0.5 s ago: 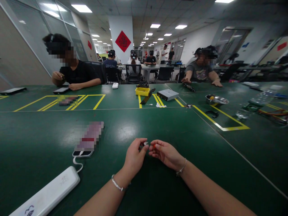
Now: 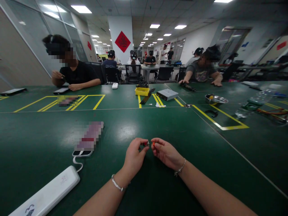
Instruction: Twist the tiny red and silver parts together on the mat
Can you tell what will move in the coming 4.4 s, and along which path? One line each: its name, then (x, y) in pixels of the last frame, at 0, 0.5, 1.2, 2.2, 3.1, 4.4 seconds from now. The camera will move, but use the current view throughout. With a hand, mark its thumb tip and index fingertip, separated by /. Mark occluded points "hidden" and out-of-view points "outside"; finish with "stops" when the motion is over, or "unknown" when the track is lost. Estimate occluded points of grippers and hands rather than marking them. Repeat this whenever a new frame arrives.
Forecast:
tiny red plastic part: (154, 144) (154, 145) (152, 144) (163, 135) (244, 148) hidden
tiny silver and black part: (147, 143) (148, 144) (149, 146) (164, 135) (243, 150) hidden
left hand: (147, 147)/(148, 142) (147, 146)/(149, 144) (149, 149)/(149, 146) (149, 151)/(149, 141) (148, 150)/(150, 143) (150, 153)/(152, 147)
right hand: (155, 145)/(153, 142) (155, 142)/(153, 142) (152, 144)/(150, 143) (167, 133)/(166, 132) (190, 133)/(189, 130) (236, 148)/(245, 148)

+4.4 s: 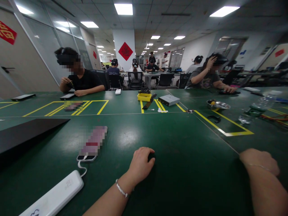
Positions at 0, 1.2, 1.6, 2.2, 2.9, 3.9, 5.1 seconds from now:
left hand: (153, 159)/(155, 153) (150, 152)/(151, 148) (149, 149)/(146, 142) (147, 146)/(149, 146) (147, 146)/(148, 146) (148, 151)/(150, 148) (148, 149)/(146, 142)
right hand: (242, 156)/(252, 156) (230, 147)/(235, 147) (230, 147)/(228, 146) (155, 148)/(155, 145) (158, 146)/(156, 145) (154, 146)/(151, 145) (212, 133)/(210, 131)

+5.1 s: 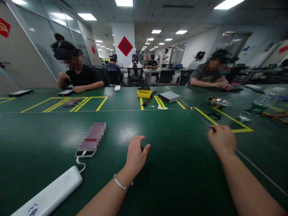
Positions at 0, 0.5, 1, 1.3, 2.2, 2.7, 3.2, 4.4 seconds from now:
tiny red plastic part: hidden hidden (209, 132) (209, 132) (209, 132) (209, 132) (209, 132) (154, 145)
tiny silver and black part: hidden hidden (244, 149) (244, 149) (181, 130) (149, 146) hidden (149, 142)
left hand: (147, 145)/(145, 138) (146, 144)/(146, 141) (145, 144)/(145, 139) (148, 146)/(149, 142) (149, 146)/(149, 140) (147, 143)/(147, 143) (149, 144)/(150, 144) (148, 144)/(151, 142)
right hand: (212, 130)/(210, 128) (234, 144)/(239, 142) (191, 132)/(188, 132) (144, 168)/(140, 156) (184, 134)/(182, 130) (185, 131)/(186, 124) (213, 136)/(213, 136) (153, 149)/(153, 146)

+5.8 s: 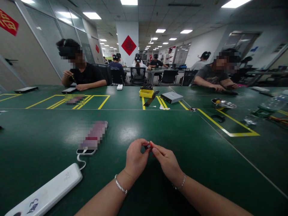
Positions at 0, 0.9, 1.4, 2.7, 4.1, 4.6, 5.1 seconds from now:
left hand: (148, 148)/(147, 144) (147, 147)/(145, 138) (147, 147)/(147, 139) (149, 151)/(150, 143) (146, 144)/(148, 139) (149, 145)/(149, 144) (147, 143)/(149, 142)

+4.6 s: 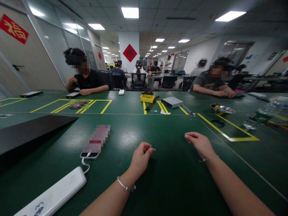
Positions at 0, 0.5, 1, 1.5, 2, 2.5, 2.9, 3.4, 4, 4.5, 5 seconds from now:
tiny red plastic part: hidden hidden hidden (156, 148) (156, 150) (154, 147) hidden hidden hidden (243, 155) (243, 155)
tiny silver and black part: (149, 148) (151, 148) (151, 146) (152, 148) (155, 148) (155, 151) (165, 144) (175, 137) (211, 148) (248, 159) hidden
left hand: (152, 149)/(151, 148) (150, 147)/(151, 146) (150, 146)/(153, 149) (151, 149)/(154, 146) (155, 152)/(157, 150) (155, 151)/(157, 151) (155, 150)/(156, 152) (154, 149)/(155, 149) (151, 150)/(152, 149) (152, 153)/(154, 144) (154, 156)/(156, 148)
right hand: (186, 137)/(185, 136) (159, 150)/(158, 149) (160, 146)/(159, 145) (158, 148)/(156, 145) (158, 149)/(156, 149) (160, 153)/(155, 143) (157, 155)/(152, 146) (175, 138)/(174, 134) (238, 155)/(241, 157) (174, 143)/(173, 134) (216, 140)/(221, 140)

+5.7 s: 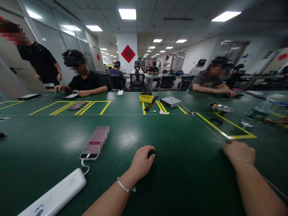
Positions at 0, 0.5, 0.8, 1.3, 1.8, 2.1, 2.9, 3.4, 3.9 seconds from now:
tiny red plastic part: (239, 152) (239, 152) (239, 152) (197, 146) (165, 142) (158, 148) stops
tiny silver and black part: hidden hidden hidden hidden (148, 147) (150, 145) (148, 147) (151, 149) (154, 151)
left hand: (154, 155)/(156, 150) (152, 150)/(155, 151) (150, 146)/(151, 147) (150, 146)/(151, 147) (152, 150)/(150, 148) (148, 146)/(152, 150) (149, 150)/(149, 146) (151, 152)/(152, 148) (153, 154)/(153, 150)
right hand: (225, 143)/(224, 147) (152, 157)/(144, 151) (199, 134)/(203, 128) (225, 148)/(223, 146) (167, 142)/(165, 139) (158, 148)/(156, 145) (157, 152)/(156, 147) stops

